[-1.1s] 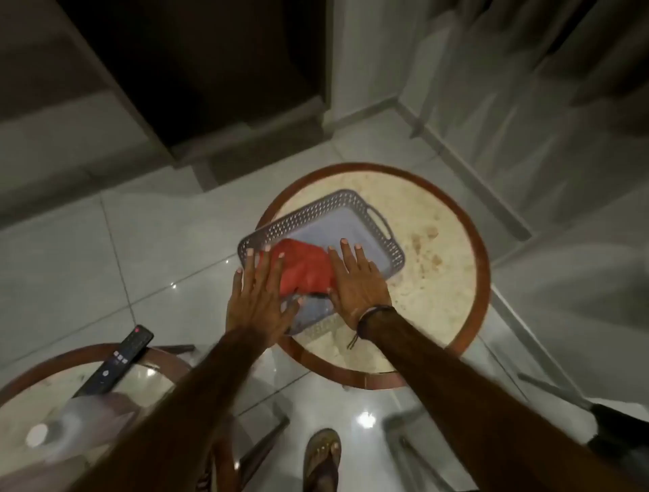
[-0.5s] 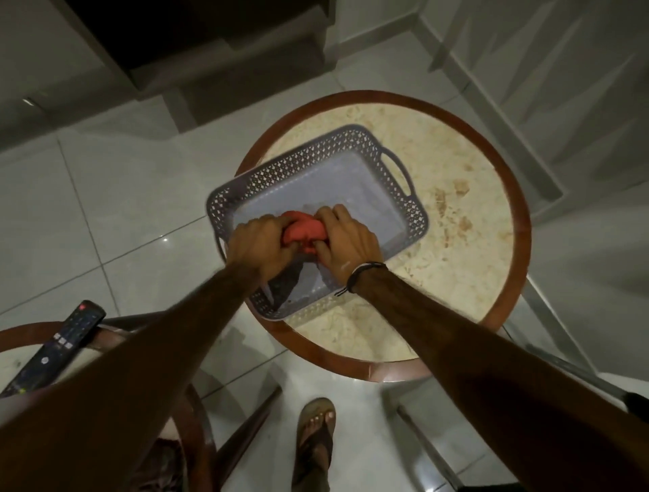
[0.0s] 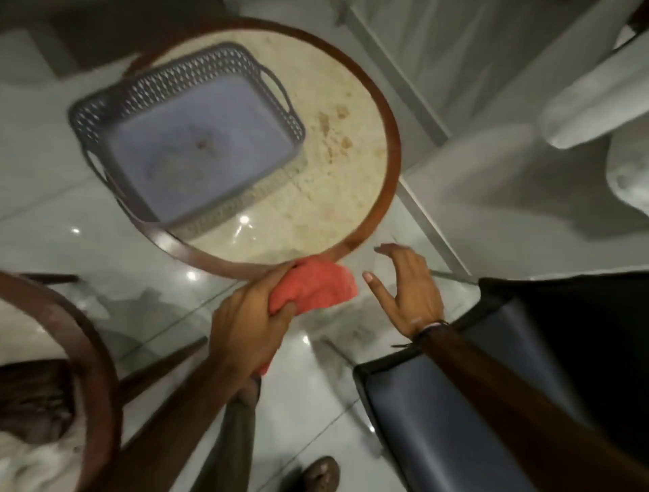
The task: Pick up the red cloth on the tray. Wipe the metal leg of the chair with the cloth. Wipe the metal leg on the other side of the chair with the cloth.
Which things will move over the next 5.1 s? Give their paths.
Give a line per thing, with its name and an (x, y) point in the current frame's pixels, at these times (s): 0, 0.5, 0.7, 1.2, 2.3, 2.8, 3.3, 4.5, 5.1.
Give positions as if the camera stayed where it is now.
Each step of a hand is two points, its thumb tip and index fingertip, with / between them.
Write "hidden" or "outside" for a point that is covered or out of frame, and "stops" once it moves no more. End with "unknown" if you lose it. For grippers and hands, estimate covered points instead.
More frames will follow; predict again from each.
red cloth: (309, 287) (344, 361) (349, 367) (357, 365) (331, 343) (356, 361) (335, 346) (452, 289) (454, 283)
left hand: (292, 303)/(289, 267) (343, 366)/(334, 343) (342, 380)/(342, 342) (354, 375)/(361, 347) (327, 347)/(325, 334) (353, 377)/(355, 350) (340, 346)/(342, 341) (450, 295)/(462, 270) (457, 290)/(454, 279)
right hand: (366, 273)/(377, 251) (380, 348)/(384, 338) (382, 345)/(383, 337) (382, 346)/(383, 336) (387, 345)/(380, 337) (381, 346)/(379, 337) (381, 347)/(379, 337) (463, 303)/(460, 299) (460, 305)/(457, 299)

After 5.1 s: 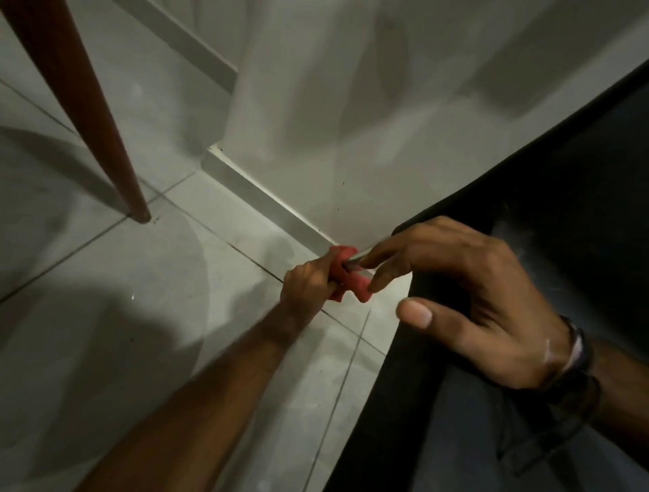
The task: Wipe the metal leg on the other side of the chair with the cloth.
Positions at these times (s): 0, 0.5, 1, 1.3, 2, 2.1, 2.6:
red cloth: (347, 275) (320, 285) (385, 267) (334, 279) (314, 249) (326, 227) hidden
left hand: (356, 286)/(346, 271) (318, 266)/(323, 273) (379, 253)/(403, 217) (339, 255)/(350, 261) (317, 268)/(335, 239) (331, 253)/(358, 194) unknown
right hand: (389, 292)/(370, 283) (355, 305)/(348, 272) (395, 272)/(373, 279) (401, 258)/(372, 263) (382, 287)/(371, 221) (361, 265)/(376, 156) unknown

